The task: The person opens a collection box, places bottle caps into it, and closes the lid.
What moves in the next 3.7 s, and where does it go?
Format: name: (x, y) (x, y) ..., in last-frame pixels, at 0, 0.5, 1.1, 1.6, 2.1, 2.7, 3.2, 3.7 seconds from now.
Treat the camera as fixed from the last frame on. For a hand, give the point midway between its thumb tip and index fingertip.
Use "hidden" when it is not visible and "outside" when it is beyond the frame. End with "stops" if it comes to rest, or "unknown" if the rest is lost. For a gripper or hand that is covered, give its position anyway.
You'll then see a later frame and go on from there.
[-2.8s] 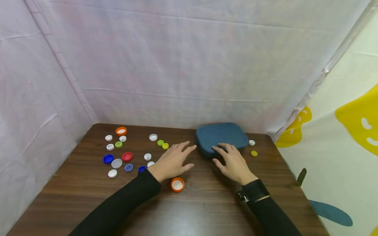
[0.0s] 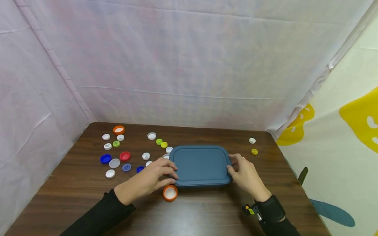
blue plastic lid: (200, 165) (199, 166) (202, 166) (202, 167) (201, 161) (198, 143) (202, 138) (201, 135)
left hand: (174, 180) (172, 162) (173, 157) (174, 162) (170, 155) (174, 163) stops
right hand: (227, 161) (217, 162) (196, 184) (195, 185) (196, 173) (198, 142) (201, 125) (197, 121)

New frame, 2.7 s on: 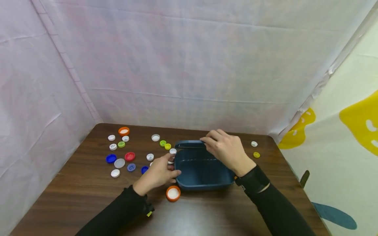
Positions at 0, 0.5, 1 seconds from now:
right hand: (202, 142) (204, 127) (200, 123)

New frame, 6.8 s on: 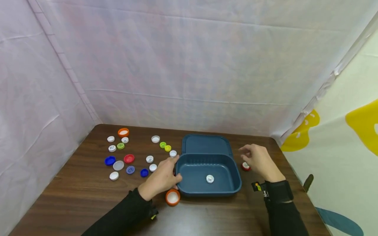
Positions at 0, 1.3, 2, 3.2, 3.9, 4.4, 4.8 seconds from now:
small white bottle cap: (246, 165) (245, 165) (246, 166) (230, 159) (221, 180) (222, 183) (222, 183)
right hand: (237, 155) (243, 165) (244, 166) (227, 160) (217, 177) (217, 171) (221, 159)

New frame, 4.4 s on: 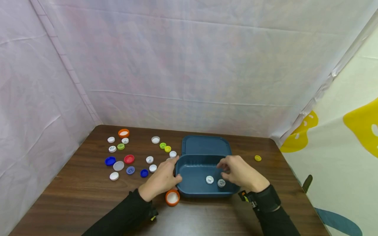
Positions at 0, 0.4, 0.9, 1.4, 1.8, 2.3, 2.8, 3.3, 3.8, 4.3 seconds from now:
small yellow bottle cap: (258, 158) (258, 158) hidden hidden hidden (256, 160) (256, 161) (252, 155) (237, 155) (221, 168)
right hand: (217, 171) (220, 160) (230, 151) (241, 153) (246, 156) (247, 159) (251, 160) (246, 155) (231, 156) (215, 170)

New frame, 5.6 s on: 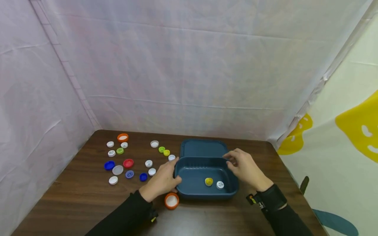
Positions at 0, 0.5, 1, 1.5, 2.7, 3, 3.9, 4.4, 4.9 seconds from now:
red bottle cap: (244, 170) (244, 170) (244, 168) (244, 165) (228, 159) (220, 163) (214, 174) stops
right hand: (223, 161) (237, 166) (238, 168) (237, 166) (222, 159) (215, 163) (210, 170) (216, 163) (225, 159)

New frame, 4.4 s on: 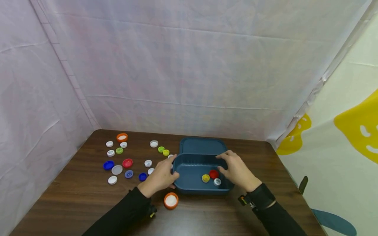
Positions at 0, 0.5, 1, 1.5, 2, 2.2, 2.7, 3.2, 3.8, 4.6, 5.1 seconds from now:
large orange cap with white liner: (171, 201) (171, 201) (171, 201) (171, 201) (171, 201) (171, 201) (171, 200) (168, 197) (163, 180) (184, 169) (190, 173)
left hand: (176, 164) (176, 163) (176, 164) (176, 163) (172, 173) (171, 185) (174, 200) (171, 198) (166, 180) (186, 169) (191, 172)
right hand: (215, 163) (224, 159) (225, 164) stops

